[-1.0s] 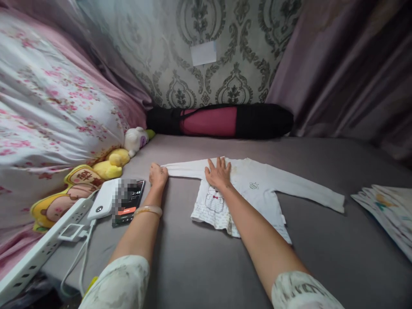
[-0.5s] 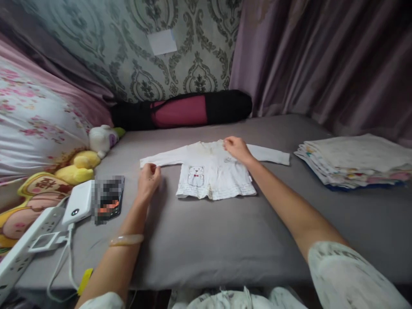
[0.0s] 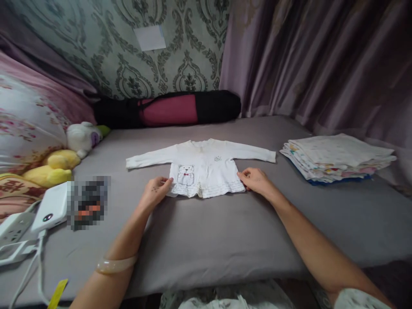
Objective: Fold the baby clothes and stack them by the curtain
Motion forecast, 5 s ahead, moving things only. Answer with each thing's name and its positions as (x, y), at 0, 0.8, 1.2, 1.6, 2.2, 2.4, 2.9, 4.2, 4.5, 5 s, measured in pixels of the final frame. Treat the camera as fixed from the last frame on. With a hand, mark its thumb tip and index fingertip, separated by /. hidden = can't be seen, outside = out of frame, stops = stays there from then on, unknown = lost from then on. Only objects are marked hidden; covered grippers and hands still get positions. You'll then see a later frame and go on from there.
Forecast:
left hand: (173, 179)/(170, 185) (173, 188)/(171, 179) (197, 194)/(199, 190) (196, 175)/(195, 181) (207, 194)/(203, 201) (201, 187)/(204, 185) (205, 192)/(208, 180) (206, 190)/(206, 180) (179, 172)/(179, 172) (173, 175)/(169, 183)
right hand: (237, 174)/(240, 178) (232, 181)/(229, 173) (209, 192)/(208, 193) (217, 167)/(219, 175) (207, 189)/(205, 193) (208, 193)/(208, 199) (208, 170)/(206, 161) unknown

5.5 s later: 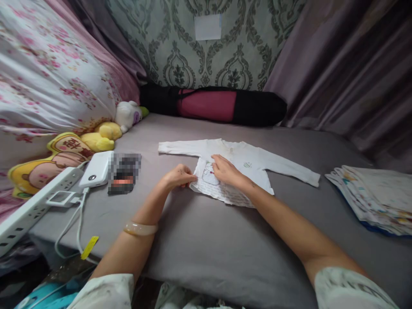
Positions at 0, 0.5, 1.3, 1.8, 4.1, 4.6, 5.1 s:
left hand: (198, 179)/(191, 183) (189, 185)/(184, 190) (190, 161)/(188, 169) (198, 172)/(202, 172) (258, 162)/(260, 154) (264, 161)/(262, 151) (248, 146)/(247, 144)
right hand: (213, 163)/(210, 158) (196, 168)/(202, 157) (185, 200)/(177, 198) (205, 189)/(203, 174) (308, 136)/(305, 139) (295, 126)/(293, 130) (270, 129)/(268, 132)

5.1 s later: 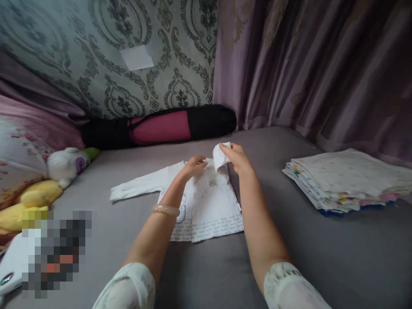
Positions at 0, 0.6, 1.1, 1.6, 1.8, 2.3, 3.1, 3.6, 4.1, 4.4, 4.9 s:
white long-sleeved baby shirt with bear print: (201, 196) (201, 197) (199, 197) (199, 197) (199, 198) (197, 198) (198, 197) (198, 197) (197, 197) (196, 199) (193, 199)
left hand: (208, 163)/(207, 160) (189, 172)/(187, 164) (185, 172)/(188, 166) (183, 174)/(185, 168) (182, 175)/(186, 168) (193, 176)/(194, 169) (139, 178)/(136, 178) (119, 190)/(113, 193) (111, 182)/(110, 183) (104, 172)/(103, 174) (124, 154)/(123, 159)
right hand: (219, 145)/(219, 148) (222, 146)/(218, 151) (206, 168)/(213, 159) (206, 168)/(216, 161) (208, 168)/(217, 161) (197, 173)/(199, 165) (182, 181)/(183, 171) (182, 178)/(183, 174) (162, 180)/(166, 171) (158, 188)/(166, 168) (165, 174)/(170, 165)

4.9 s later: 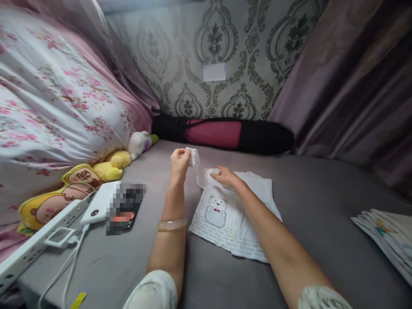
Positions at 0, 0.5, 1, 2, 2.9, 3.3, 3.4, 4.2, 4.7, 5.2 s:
left hand: (192, 148)/(188, 152) (238, 166)/(236, 164) (211, 174)/(214, 164) (212, 181)/(217, 170) (231, 181)/(226, 173) (230, 181)/(223, 172) (229, 180)/(220, 171) (238, 186)/(233, 176) (240, 187)/(237, 178) (233, 182)/(228, 173)
right hand: (211, 176)/(215, 168) (252, 173)/(238, 178) (244, 179)/(242, 178) (261, 187)/(261, 181) (235, 185)/(236, 176) (238, 185)/(243, 177) (241, 185)/(248, 177) (255, 183)/(266, 180) (244, 182)/(246, 174) (237, 184)/(237, 176)

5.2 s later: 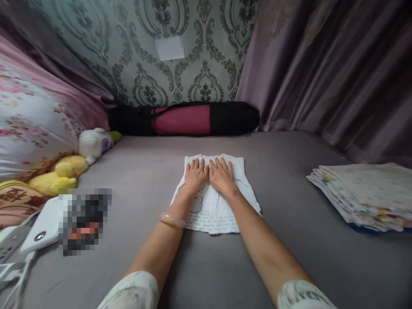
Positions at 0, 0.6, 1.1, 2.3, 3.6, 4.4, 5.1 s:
white long-sleeved baby shirt with bear print: (214, 193) (213, 193) (213, 190) (215, 196) (215, 198) (215, 172) (217, 169)
left hand: (207, 166)/(203, 159) (204, 165)/(197, 160) (194, 162)/(189, 162) (200, 227)/(202, 205) (169, 218)/(182, 204) (185, 164)/(188, 162) (186, 158)/(186, 163)
right hand: (211, 167)/(212, 159) (221, 165)/(226, 158) (224, 166)/(229, 158) (231, 275)/(217, 244) (259, 216)/(253, 215) (245, 162)/(244, 159) (245, 161)/(243, 158)

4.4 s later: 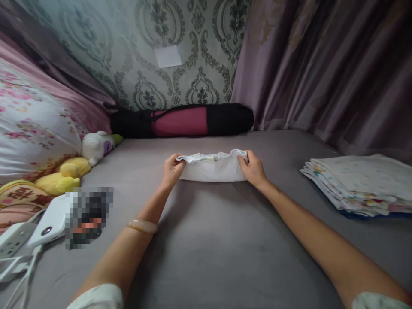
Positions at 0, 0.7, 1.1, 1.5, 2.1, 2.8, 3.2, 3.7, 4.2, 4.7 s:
left hand: (184, 161)/(187, 160) (185, 157)/(185, 162) (184, 158)/(182, 163) (194, 156)/(193, 155) (212, 165)/(209, 158) (212, 164)/(211, 158) (211, 162)/(209, 156) (207, 161)/(201, 155) (201, 160)/(194, 155) (194, 161)/(187, 156)
right hand: (240, 157)/(239, 155) (241, 158)/(240, 156) (241, 157)/(243, 159) (234, 154)/(234, 153) (215, 168)/(210, 159) (214, 166)/(211, 158) (216, 163)/(214, 156) (218, 163)/(217, 155) (222, 162)/(223, 155) (230, 161)/(235, 155)

